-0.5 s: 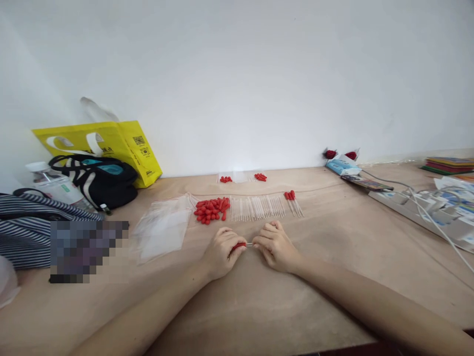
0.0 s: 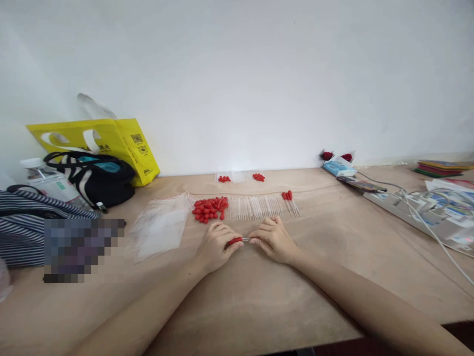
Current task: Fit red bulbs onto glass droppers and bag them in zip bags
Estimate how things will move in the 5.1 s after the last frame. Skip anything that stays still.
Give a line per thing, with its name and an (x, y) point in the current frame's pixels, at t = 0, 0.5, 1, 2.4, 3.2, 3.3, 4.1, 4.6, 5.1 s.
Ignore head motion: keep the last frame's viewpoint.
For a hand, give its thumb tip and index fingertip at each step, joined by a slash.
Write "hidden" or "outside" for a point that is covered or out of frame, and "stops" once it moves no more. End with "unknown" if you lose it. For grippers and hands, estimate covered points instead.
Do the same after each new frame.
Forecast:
red rubber bulb: (235, 240) (256, 203) (281, 196) stops
glass dropper tube: (248, 239) (268, 210) (286, 205) stops
red rubber bulb: hidden hidden hidden (219, 215) (235, 239) (237, 240) (237, 230) (240, 242) (240, 245)
glass dropper tube: hidden hidden hidden (256, 232) (254, 236) (254, 237) (248, 233) (250, 241) (250, 244)
left hand: (243, 244)/(243, 241) (236, 241)/(237, 224) (236, 241)/(236, 229) (222, 217)/(220, 220) (238, 242)/(241, 239) (238, 240)/(242, 241) (237, 232)/(241, 233) (242, 243)/(243, 248) (244, 246)/(243, 250)
right hand: (252, 240)/(250, 240) (276, 215)/(273, 216) (285, 204)/(285, 205) (267, 233)/(270, 235) (262, 238)/(258, 236) (262, 236)/(259, 238) (257, 239)/(252, 237) (262, 242)/(252, 243) (256, 243)/(253, 247)

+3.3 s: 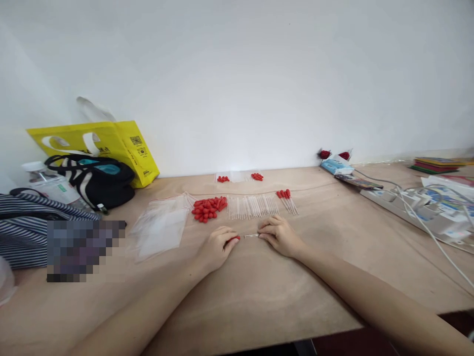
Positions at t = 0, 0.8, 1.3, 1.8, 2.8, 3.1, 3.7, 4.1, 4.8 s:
red rubber bulb: (236, 238) (235, 229) (238, 240) (238, 242) (279, 194) stops
glass dropper tube: (253, 235) (246, 231) (248, 239) (248, 242) (285, 201) (284, 202) hidden hidden (284, 205)
glass dropper tube: hidden hidden hidden hidden hidden hidden hidden (264, 209) (254, 234)
left hand: (237, 238)/(241, 239) (235, 231)/(240, 231) (241, 242)/(242, 246) (242, 245)/(242, 249) (231, 237)/(233, 233) (231, 237)/(234, 234) (231, 237)/(234, 234) (219, 204)/(221, 199) (218, 199)/(217, 198)
right hand: (260, 235)/(258, 236) (256, 237)/(250, 235) (260, 240)/(251, 241) (254, 241)/(251, 246) (288, 200)/(287, 201) (285, 200)/(287, 201) (276, 203)/(279, 206) (265, 210)/(268, 212) (261, 236)/(265, 236)

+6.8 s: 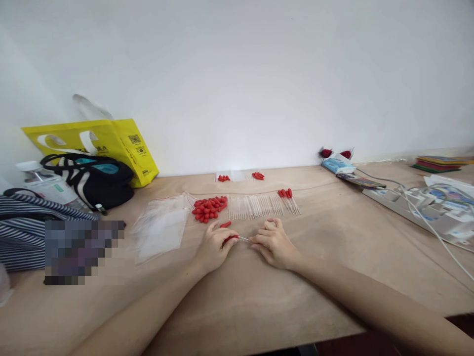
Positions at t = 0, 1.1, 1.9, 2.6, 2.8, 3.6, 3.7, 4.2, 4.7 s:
red rubber bulb: (233, 237) (237, 245) (282, 194) (277, 194) stops
glass dropper tube: (245, 239) (247, 243) (290, 200) hidden hidden (284, 205) stops
red rubber bulb: (225, 224) (225, 224) (225, 224) (225, 226) (225, 226) (234, 231) (236, 230) (232, 232) (238, 242)
glass dropper tube: hidden hidden hidden hidden hidden (248, 228) (247, 229) (243, 234) (247, 240)
left hand: (236, 238)/(238, 240) (241, 246)/(243, 248) (226, 230)/(226, 218) (225, 228)/(227, 224) (225, 228)/(229, 226) (234, 232)/(238, 233) (235, 232)/(239, 234) (236, 234)/(238, 235) (240, 242)/(242, 247)
right hand: (253, 245)/(251, 247) (252, 241)/(250, 246) (291, 199)/(293, 198) (281, 204)/(284, 208) (283, 204)/(284, 205) (259, 233)/(254, 233) (259, 234)/(253, 234) (254, 240)/(247, 240) (257, 240)/(251, 243)

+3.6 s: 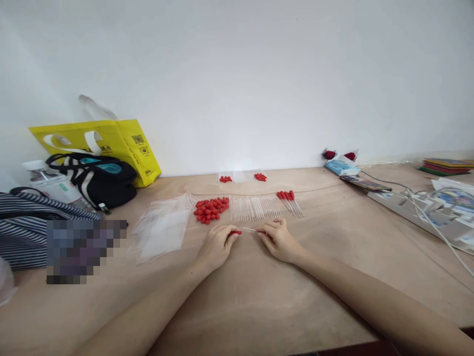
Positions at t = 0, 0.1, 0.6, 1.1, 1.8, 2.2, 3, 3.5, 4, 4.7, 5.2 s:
red rubber bulb: (236, 232) (238, 232) (235, 234) (240, 244) (237, 239) (271, 196) (278, 196) stops
glass dropper tube: (250, 229) (250, 231) (245, 236) (249, 243) (247, 239) (280, 206) hidden hidden (286, 208) stops
red rubber bulb: hidden hidden hidden hidden hidden hidden hidden hidden hidden (230, 230) (232, 243)
glass dropper tube: hidden hidden hidden hidden hidden hidden hidden hidden (262, 224) (255, 239) (258, 233)
left hand: (236, 234)/(240, 235) (237, 234)/(241, 235) (238, 235)/(240, 236) (242, 244)/(244, 248) (241, 240)/(243, 243) (229, 235)/(229, 220) (229, 235)/(229, 231) (221, 223)/(220, 219) (228, 207)/(224, 204) (230, 233)/(232, 223) (236, 244)/(239, 236)
right hand: (262, 235)/(256, 235) (261, 236)/(255, 236) (256, 242)/(249, 242) (259, 243)/(253, 245) (254, 241)/(251, 243) (281, 209)/(277, 210) (279, 204)/(280, 210) (280, 205)/(281, 209) (268, 224)/(272, 228) (263, 243)/(264, 240) (266, 234)/(268, 236)

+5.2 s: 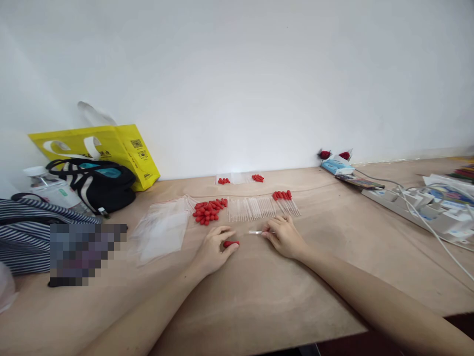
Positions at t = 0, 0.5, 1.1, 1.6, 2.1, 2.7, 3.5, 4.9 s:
red rubber bulb: (231, 243) (235, 235) (234, 240) (234, 238) (234, 236) (236, 242) (237, 239) (277, 195)
glass dropper tube: (256, 232) (248, 233) (245, 239) (246, 237) (247, 236) (247, 241) (250, 237) (283, 202)
left hand: (235, 244)/(237, 236) (236, 238)/(237, 236) (238, 240)/(240, 241) (238, 240)/(240, 241) (238, 239)/(239, 239) (239, 243)/(241, 246) (240, 245)/(240, 236) (233, 242)/(233, 237)
right hand: (264, 233)/(266, 235) (257, 236)/(252, 237) (257, 243)/(248, 242) (259, 238)/(249, 238) (257, 241)/(251, 241) (259, 241)/(249, 243) (256, 237)/(252, 240) (281, 201)/(282, 202)

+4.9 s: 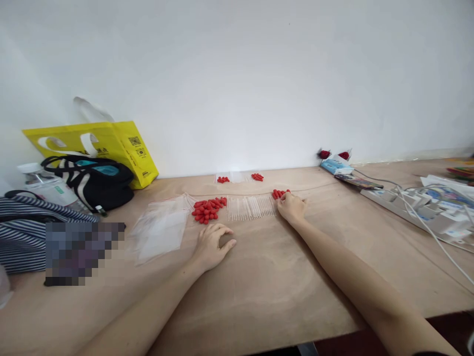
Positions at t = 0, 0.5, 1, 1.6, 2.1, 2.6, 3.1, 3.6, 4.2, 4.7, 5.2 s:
glass dropper tube: hidden hidden (258, 225) (252, 240) (253, 240) (252, 240) (252, 240) (252, 239) (252, 239) (250, 233) (245, 237)
red rubber bulb: hidden hidden hidden hidden (228, 239) (227, 236) (229, 237) (224, 227) (218, 220) (232, 238) (231, 236)
red rubber bulb: hidden hidden hidden hidden (238, 237) (235, 234) (225, 230) (218, 224) hidden hidden hidden
left hand: (232, 241)/(232, 236) (233, 241)/(233, 237) (223, 214)/(222, 212) (223, 198)/(220, 199) (226, 242)/(226, 241) (233, 235)/(235, 235) (228, 231)/(229, 232) (220, 223)/(220, 227) (218, 220)/(222, 218) (236, 239)/(239, 239) (236, 237)/(238, 239)
right hand: (280, 200)/(281, 202) (277, 204)/(278, 210) (266, 223)/(268, 225) (261, 237)/(264, 238) (262, 239)/(258, 235) (260, 238)/(257, 238) (261, 238)/(258, 239) (261, 238)/(258, 238) (261, 238)/(259, 239) (260, 233)/(256, 234) (256, 243)/(249, 242)

